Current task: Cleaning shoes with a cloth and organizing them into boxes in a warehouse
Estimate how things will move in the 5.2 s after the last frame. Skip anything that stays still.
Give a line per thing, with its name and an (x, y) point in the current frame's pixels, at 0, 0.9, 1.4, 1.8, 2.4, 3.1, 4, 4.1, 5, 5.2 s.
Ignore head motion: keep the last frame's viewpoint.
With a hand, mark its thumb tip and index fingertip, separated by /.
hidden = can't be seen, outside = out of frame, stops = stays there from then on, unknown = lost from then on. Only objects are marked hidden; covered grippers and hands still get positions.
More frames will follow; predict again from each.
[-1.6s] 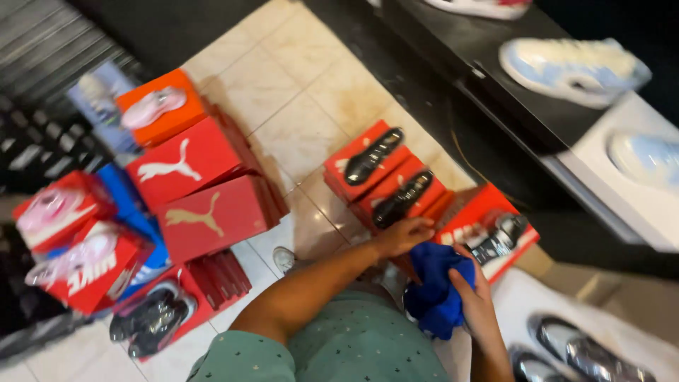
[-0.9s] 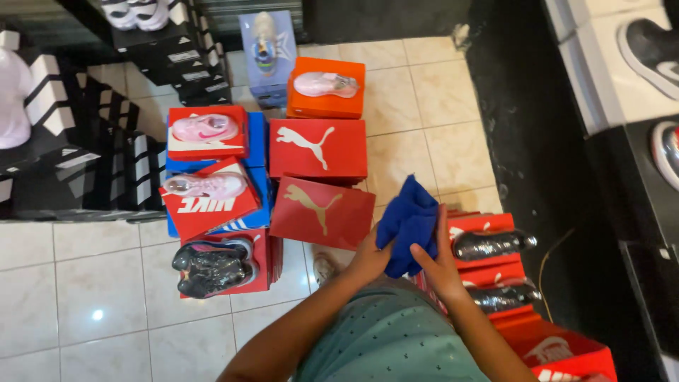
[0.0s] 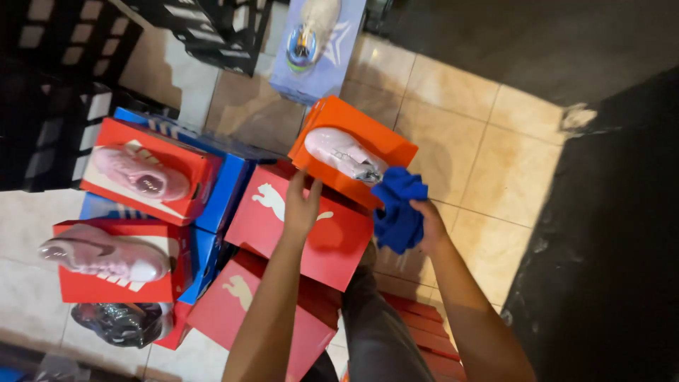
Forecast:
blue cleaning cloth: (399, 209) (340, 298) (298, 360) (408, 250) (406, 176) (390, 232) (278, 301) (239, 303) (315, 183) (300, 192)
plastic-wrapped pale pink sneaker: (346, 155) (268, 255) (243, 309) (247, 303) (247, 303) (247, 303) (224, 292) (177, 298) (94, 276) (94, 276)
orange Nike shoebox: (352, 152) (352, 152) (352, 152) (352, 152) (368, 132) (330, 186) (302, 201) (302, 201) (302, 201) (310, 205)
left hand: (320, 182)/(307, 168) (249, 254)/(232, 240) (233, 315)/(212, 294) (286, 253)/(279, 235) (343, 136)/(324, 122) (300, 197)/(273, 186) (239, 324)/(216, 316) (194, 326)/(173, 321) (251, 253)/(245, 242) (261, 224)/(246, 220)
right hand: (412, 200)/(409, 191) (353, 310)/(351, 301) (305, 366)/(306, 348) (420, 258)/(423, 243) (417, 169)/(418, 158) (401, 226)/(395, 216) (282, 295)/(277, 281) (245, 298)/(241, 288) (337, 228)/(308, 190) (307, 219)/(291, 207)

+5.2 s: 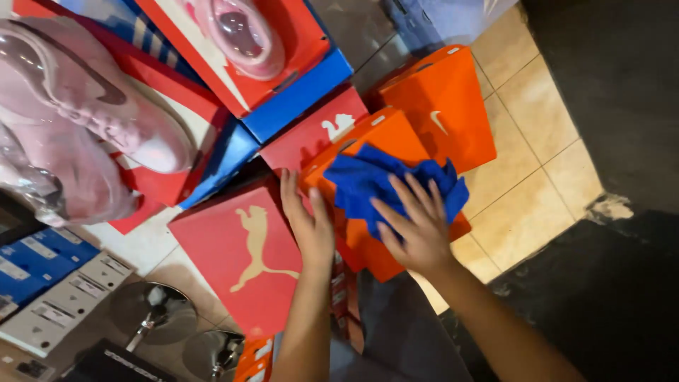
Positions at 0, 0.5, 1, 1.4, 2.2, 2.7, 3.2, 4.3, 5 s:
blue cleaning cloth: (390, 189) (378, 184) (398, 177) (375, 121) (357, 129) (397, 160) (393, 155) (428, 145) (402, 166)
orange Nike shoebox: (382, 202) (393, 194) (374, 191) (378, 202) (377, 208) (383, 201) (393, 195) (396, 187) (395, 180)
left hand: (313, 189)/(293, 169) (314, 181)/(292, 161) (316, 171)/(290, 167) (318, 168)/(293, 163) (312, 169)/(290, 162) (312, 167)/(295, 152) (318, 168)/(313, 155) (321, 164)/(315, 154) (322, 160)/(317, 146)
right hand: (378, 223)/(370, 201) (352, 215)/(338, 188) (373, 208)/(369, 177) (325, 136)/(349, 135) (320, 164)/(309, 138) (358, 181)/(356, 146) (343, 170)/(353, 129) (414, 137)/(415, 117) (363, 186)/(383, 142)

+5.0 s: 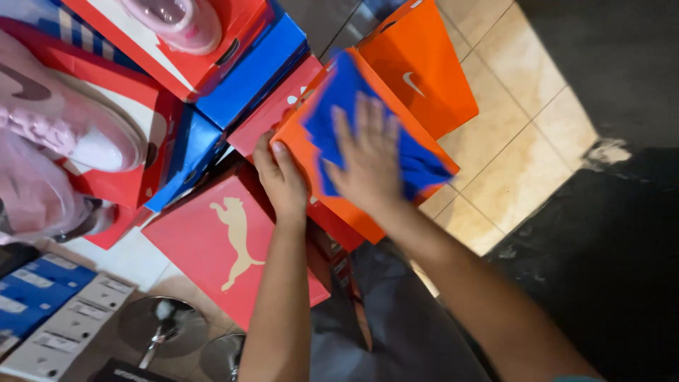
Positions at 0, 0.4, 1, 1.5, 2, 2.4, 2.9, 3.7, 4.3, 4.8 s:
blue cleaning cloth: (366, 138) (344, 185) (313, 206) (485, 110) (490, 158) (489, 121) (479, 149) (348, 282) (312, 254) (449, 159)
orange Nike shoebox: (361, 154) (365, 155) (367, 175) (391, 155) (372, 171) (375, 171) (375, 171) (347, 187) (321, 172) (321, 172)
orange Nike shoebox: (419, 72) (419, 72) (419, 72) (419, 72) (419, 72) (419, 72) (419, 72) (419, 72) (419, 72) (409, 83)
left hand: (279, 145)/(275, 132) (284, 187)/(264, 171) (315, 219)/(299, 204) (504, 158)/(496, 113) (503, 164)/(510, 136) (506, 145)/(526, 111) (492, 160)/(506, 140) (336, 306)/(335, 290) (307, 261)/(298, 243) (464, 99)/(437, 103)
right hand: (331, 166)/(339, 115) (387, 159)/(404, 117) (408, 148)/(414, 111) (551, 202)/(516, 159) (539, 154)/(514, 126) (550, 170)/(521, 138) (579, 121)/(547, 94) (401, 277)/(406, 210) (338, 239)/(336, 199) (466, 124)/(475, 131)

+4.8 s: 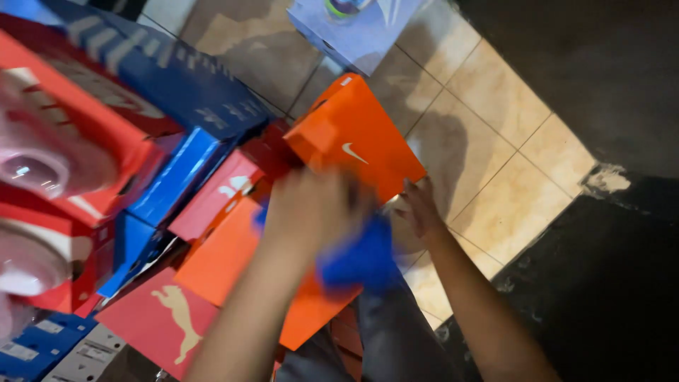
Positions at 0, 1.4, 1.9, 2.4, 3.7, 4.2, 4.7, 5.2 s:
blue cleaning cloth: (350, 255) (256, 313) (303, 379) (319, 306) (255, 269) (320, 297) (327, 284) (322, 286)
orange Nike shoebox: (355, 143) (313, 275) (293, 320) (321, 263) (328, 267) (317, 254) (297, 256) (294, 264)
left hand: (352, 203)/(335, 202) (222, 304)/(208, 274) (284, 377)/(265, 336) (270, 285)/(242, 276) (257, 285)/(227, 277) (259, 275)/(229, 260) (244, 275)/(216, 262) (229, 283)/(200, 263)
right hand: (407, 183)/(427, 182) (364, 314)/(362, 293) outside/(289, 361) (306, 319)/(267, 297) (236, 273)/(222, 240) (331, 307)/(283, 301) (327, 293)/(281, 284) (303, 295)/(291, 255)

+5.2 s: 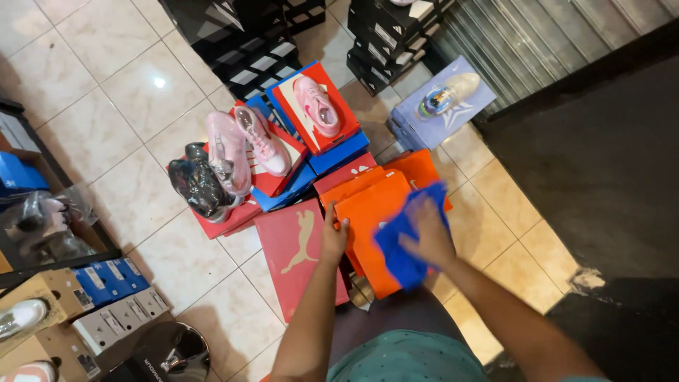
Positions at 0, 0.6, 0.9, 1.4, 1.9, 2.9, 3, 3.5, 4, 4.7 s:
blue cleaning cloth: (412, 236) (419, 260) (395, 202) (440, 242) (425, 253) (326, 253) (339, 263) (330, 242) (289, 186) (339, 179)
orange Nike shoebox: (380, 231) (379, 236) (391, 239) (375, 220) (377, 217) (380, 230) (379, 227) (370, 224) (367, 221) (364, 223)
left hand: (347, 218)/(331, 201) (342, 222)/(330, 204) (345, 222)/(333, 205) (335, 211)/(324, 194) (337, 207)/(328, 191) (340, 257)/(321, 252) (344, 260)/(325, 259) (327, 230)/(319, 233) (292, 179)/(289, 185) (368, 158)/(358, 163)
right hand: (395, 240)/(402, 209) (415, 247)/(420, 223) (392, 193)/(397, 175) (449, 241)/(441, 238) (410, 252)/(416, 251) (387, 237)/(400, 195) (387, 233)/(405, 178) (379, 224)/(394, 177) (376, 225)/(391, 178) (370, 225)/(388, 182)

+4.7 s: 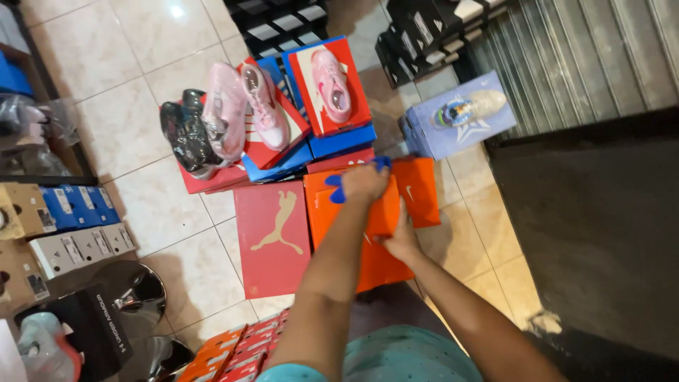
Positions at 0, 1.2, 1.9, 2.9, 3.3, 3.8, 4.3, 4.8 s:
blue cleaning cloth: (352, 183) (413, 219) (431, 205) (454, 233) (452, 252) (410, 238) (305, 299) (326, 264)
orange Nike shoebox: (366, 233) (385, 259) (402, 239) (395, 238) (393, 238) (399, 247) (365, 230) (359, 219)
left hand: (387, 170)/(375, 171) (421, 233)/(412, 224) (441, 222)/(424, 194) (458, 259)/(470, 234) (456, 284)/(464, 263) (405, 257)/(401, 231) (308, 296)/(304, 268) (326, 256)/(328, 245)
right hand: (373, 238)/(400, 198) (454, 283)/(448, 220) (487, 272)/(475, 212) (486, 268)/(470, 218) (487, 269)/(469, 217) (441, 291)/(451, 232) (350, 256)/(366, 222) (383, 239)/(400, 231)

